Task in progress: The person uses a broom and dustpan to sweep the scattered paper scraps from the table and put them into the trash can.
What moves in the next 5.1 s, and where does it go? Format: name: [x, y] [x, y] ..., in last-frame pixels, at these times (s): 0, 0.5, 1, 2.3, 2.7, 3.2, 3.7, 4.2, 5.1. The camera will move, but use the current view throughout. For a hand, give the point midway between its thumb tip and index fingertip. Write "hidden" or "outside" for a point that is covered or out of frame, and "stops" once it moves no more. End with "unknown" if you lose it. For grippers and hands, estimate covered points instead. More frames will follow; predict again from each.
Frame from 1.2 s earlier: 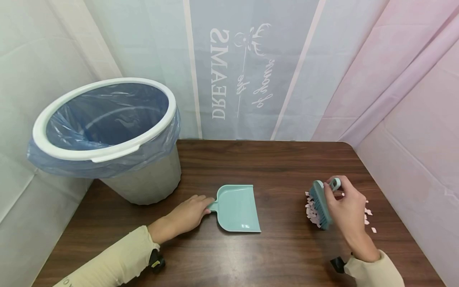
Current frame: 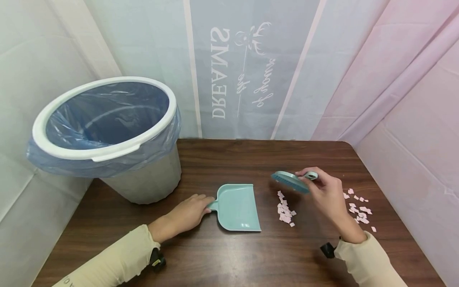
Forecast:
teal hand brush: [291, 181] [287, 193] [297, 200] [307, 182] [306, 189] [314, 199] [307, 195] [289, 196] [264, 203]
pile of pink paper scraps: [285, 210] [285, 211] [285, 216] [284, 208] [284, 208] [284, 208] [284, 208] [281, 207] [256, 206]
right hand: [305, 177] [303, 194] [316, 196] [322, 181] [318, 185] [324, 186] [309, 191] [291, 191] [267, 186]

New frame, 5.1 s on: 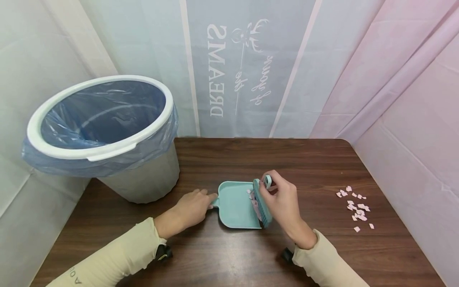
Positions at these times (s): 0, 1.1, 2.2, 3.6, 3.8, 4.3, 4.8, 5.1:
mint green dustpan: [237, 204] [236, 204] [235, 205] [229, 203] stops
teal hand brush: [263, 201] [273, 195] [270, 195] [256, 199] [259, 196] [260, 182] [257, 193] [260, 191]
pile of pink paper scraps: [254, 204] [234, 203] stops
left hand: [217, 204] [216, 204] [215, 206] [206, 206] stops
right hand: [265, 184] [278, 178] [278, 177] [265, 180] [270, 177] [265, 169] stops

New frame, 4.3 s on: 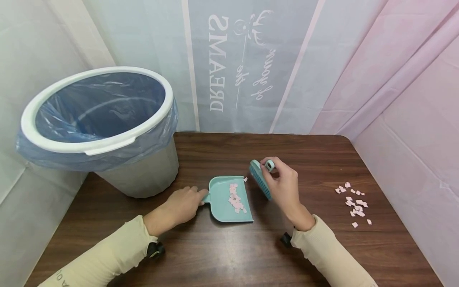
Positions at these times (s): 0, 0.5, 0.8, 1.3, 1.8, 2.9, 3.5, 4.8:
mint green dustpan: [228, 199] [228, 198] [228, 199] [227, 198] [227, 199] [225, 199] [227, 196] [202, 150]
teal hand brush: [261, 179] [258, 189] [261, 188] [260, 191] [285, 194] [316, 197] stops
pile of pink paper scraps: [235, 199] [235, 199] [235, 199] [235, 199] [235, 199] [231, 201] [236, 200] [217, 158]
left hand: [206, 203] [206, 203] [206, 203] [206, 204] [205, 204] [201, 204] [200, 199] [156, 155]
right hand: [266, 166] [268, 168] [267, 169] [273, 170] [304, 174] [336, 178] stops

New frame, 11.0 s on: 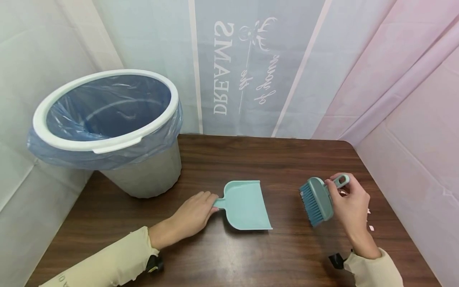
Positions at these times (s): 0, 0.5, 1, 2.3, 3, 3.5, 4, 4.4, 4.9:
teal hand brush: [318, 199] [318, 200] [318, 200] [366, 189] [358, 194] [343, 198] [347, 196] [371, 203] [375, 216]
pile of pink paper scraps: hidden hidden hidden [357, 208] [355, 208] [338, 206] [331, 206] stops
right hand: [337, 181] [337, 181] [339, 180] [383, 179] [372, 183] [354, 183] [366, 181] [388, 185] [387, 194]

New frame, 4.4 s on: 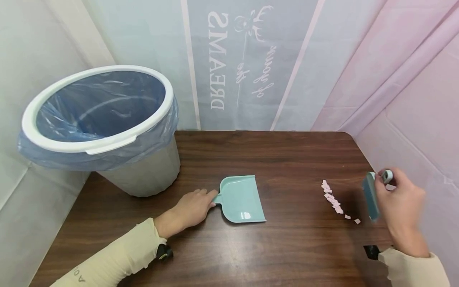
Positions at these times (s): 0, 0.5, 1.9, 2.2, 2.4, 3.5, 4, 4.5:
teal hand brush: [372, 195] [376, 207] [335, 187] [327, 189] [318, 190] [303, 187] [309, 206] [302, 190]
pile of pink paper scraps: [332, 199] [332, 199] [328, 196] [317, 198] [307, 198] [296, 203] [292, 198] [297, 200]
right hand: [389, 176] [388, 185] [345, 167] [339, 170] [330, 170] [323, 185] [325, 196] [320, 179]

